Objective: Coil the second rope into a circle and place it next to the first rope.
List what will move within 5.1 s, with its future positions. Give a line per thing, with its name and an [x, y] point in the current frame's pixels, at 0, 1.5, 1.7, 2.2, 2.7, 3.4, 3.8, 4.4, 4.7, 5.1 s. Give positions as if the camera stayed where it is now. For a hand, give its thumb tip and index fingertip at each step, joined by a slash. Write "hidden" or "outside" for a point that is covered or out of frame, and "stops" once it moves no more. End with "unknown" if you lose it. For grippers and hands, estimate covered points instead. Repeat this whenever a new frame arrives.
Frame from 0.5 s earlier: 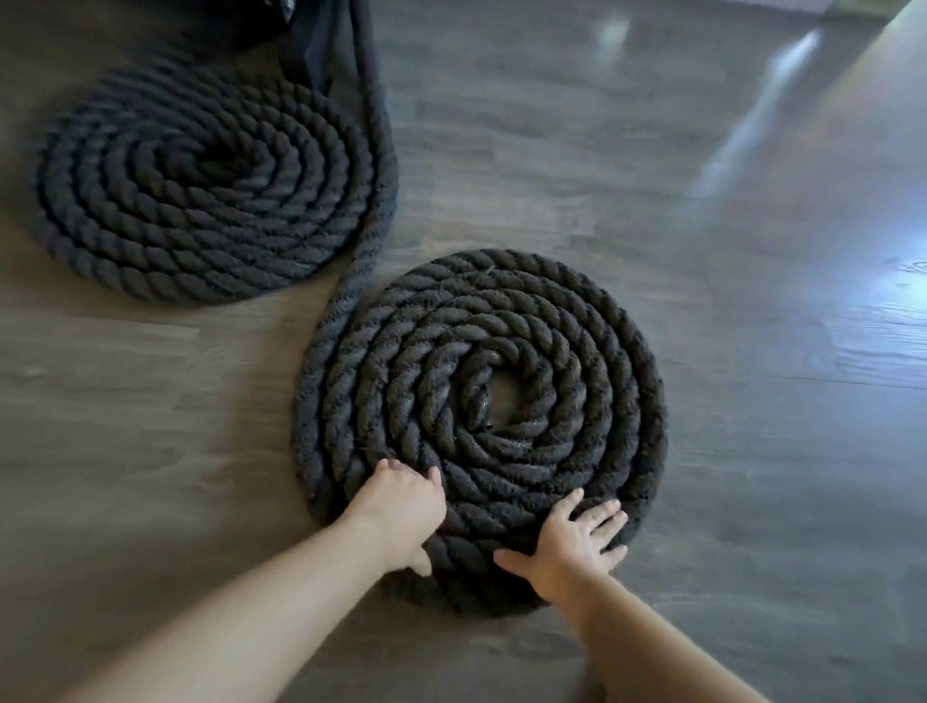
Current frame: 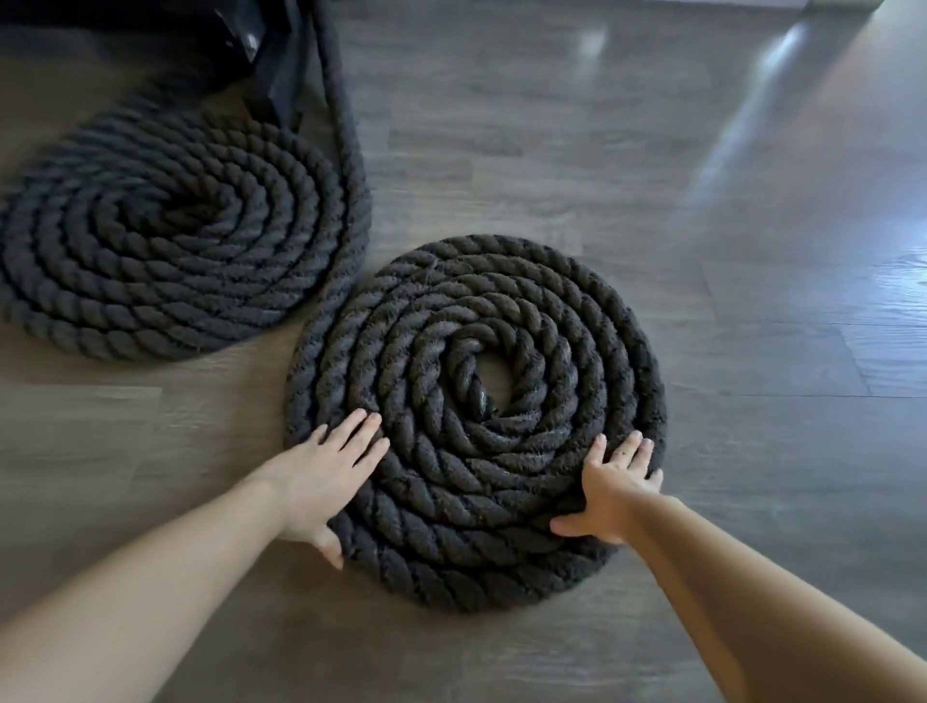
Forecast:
coiled black battle rope: [481, 403] [510, 299] [509, 296] [511, 257] [510, 211] [491, 160] [483, 141] [465, 119] [459, 111] [447, 86]
left hand: [343, 562]/[386, 434] [394, 415]/[463, 324] [400, 417]/[468, 323] [480, 393]/[475, 295] [528, 325]/[501, 272] [461, 275]/[439, 206] [477, 252]/[445, 192] [447, 219]/[407, 158] [454, 208]/[406, 153] [341, 201]/[314, 187]
right hand: [547, 527]/[604, 434] [560, 373]/[641, 332] [565, 368]/[642, 322] [588, 304]/[636, 247] [510, 292]/[569, 260] [476, 241]/[541, 227] [485, 235]/[539, 200] [502, 201]/[532, 160] [505, 186]/[520, 145] [406, 164]/[421, 160]

